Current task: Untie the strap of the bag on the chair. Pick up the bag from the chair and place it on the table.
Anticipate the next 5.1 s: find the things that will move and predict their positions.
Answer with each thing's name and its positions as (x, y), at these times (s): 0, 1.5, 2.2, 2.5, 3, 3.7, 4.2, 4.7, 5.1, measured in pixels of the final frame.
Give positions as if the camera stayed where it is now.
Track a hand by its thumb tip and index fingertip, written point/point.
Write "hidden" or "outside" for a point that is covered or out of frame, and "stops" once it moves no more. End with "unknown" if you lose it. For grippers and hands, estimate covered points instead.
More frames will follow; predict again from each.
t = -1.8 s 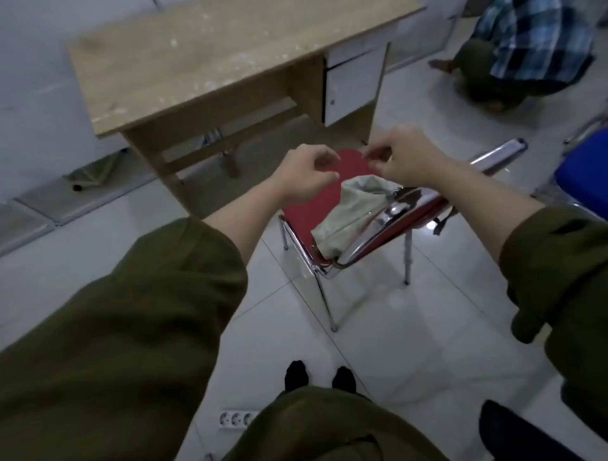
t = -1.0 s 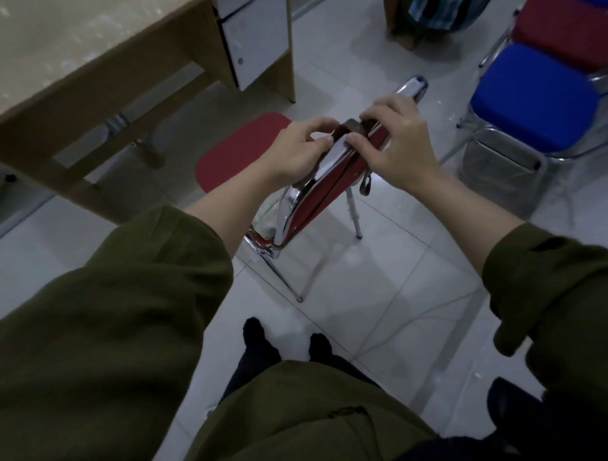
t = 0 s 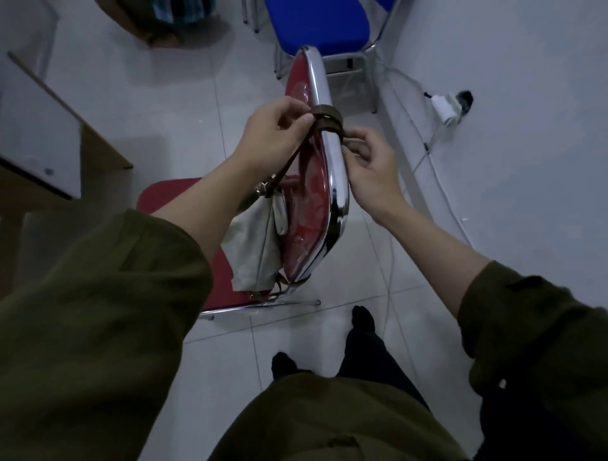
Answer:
beige canvas bag with brown straps: (257, 240) (244, 212) (221, 187) (194, 198) (210, 219) (200, 227) (129, 236) (117, 232) (142, 236)
left hand: (309, 113)/(316, 112) (294, 74)/(298, 73) (269, 78)/(279, 74) (254, 99)/(263, 91) (248, 173)/(265, 157) (219, 193)/(218, 192) (135, 206)/(134, 204) (108, 246)/(121, 202) (126, 247)/(124, 222)
right hand: (340, 145)/(338, 136) (326, 82)/(321, 57) (292, 47)/(278, 50) (272, 77)/(263, 68) (272, 178)/(267, 161) (211, 229)/(245, 207) (170, 215)/(163, 207) (168, 206)/(159, 185) (172, 241)/(179, 194)

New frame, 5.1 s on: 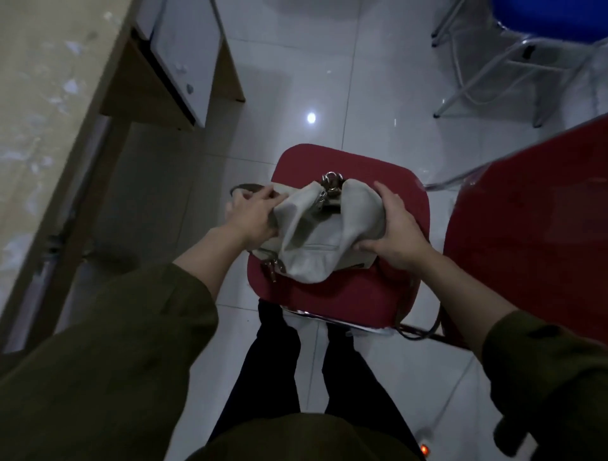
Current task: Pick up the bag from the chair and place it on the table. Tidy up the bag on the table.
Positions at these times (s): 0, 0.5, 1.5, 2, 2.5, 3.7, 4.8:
beige canvas bag with brown straps: (321, 230) (315, 264) hidden hidden hidden outside outside
left hand: (284, 228)/(286, 194) (243, 224)/(249, 233) unknown
right hand: (350, 247)/(372, 186) (354, 210)/(348, 204) unknown

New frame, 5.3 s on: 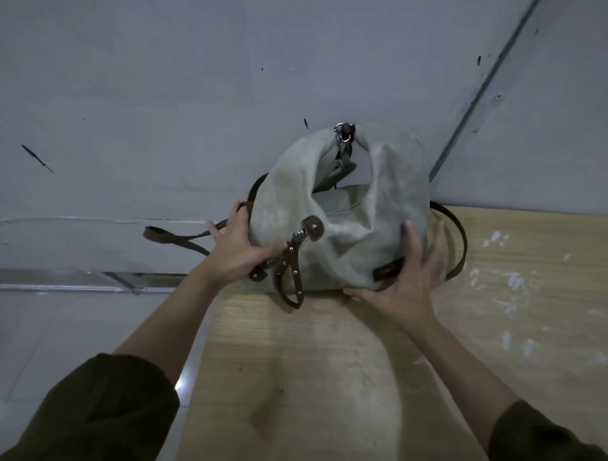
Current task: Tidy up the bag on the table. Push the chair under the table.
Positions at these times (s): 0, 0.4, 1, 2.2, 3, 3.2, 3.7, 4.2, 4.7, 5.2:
beige canvas bag with brown straps: (339, 214) (299, 186) (301, 186) (297, 198) stops
left hand: (288, 244)/(267, 214) (242, 201)/(223, 200) (240, 215)/(233, 249) outside unknown
right hand: (344, 283)/(403, 217) (304, 241)/(363, 184) (322, 246)/(372, 189) outside unknown

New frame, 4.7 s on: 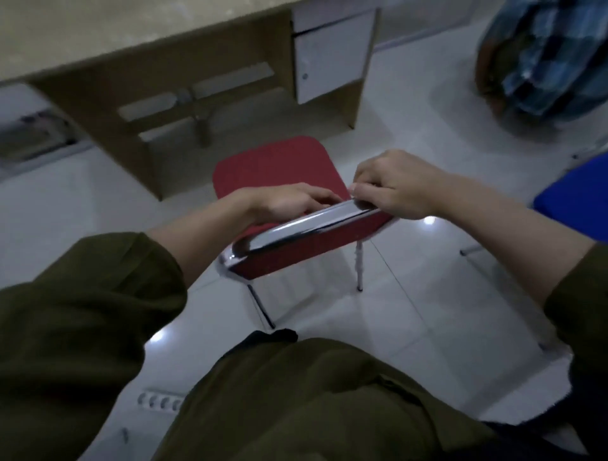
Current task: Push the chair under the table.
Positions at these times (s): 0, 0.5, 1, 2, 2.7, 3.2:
red chair with chrome frame: (299, 223) (299, 220) (300, 218) (232, 153) (198, 105) (195, 95)
left hand: (331, 210)/(348, 206) (312, 209)/(292, 220) (304, 239)/(273, 222) (178, 99)/(172, 98) outside/(108, 10) outside
right hand: (346, 185)/(364, 202) (362, 219)/(344, 192) (374, 211)/(332, 201) (253, 95)/(238, 72) (182, 18)/outside outside

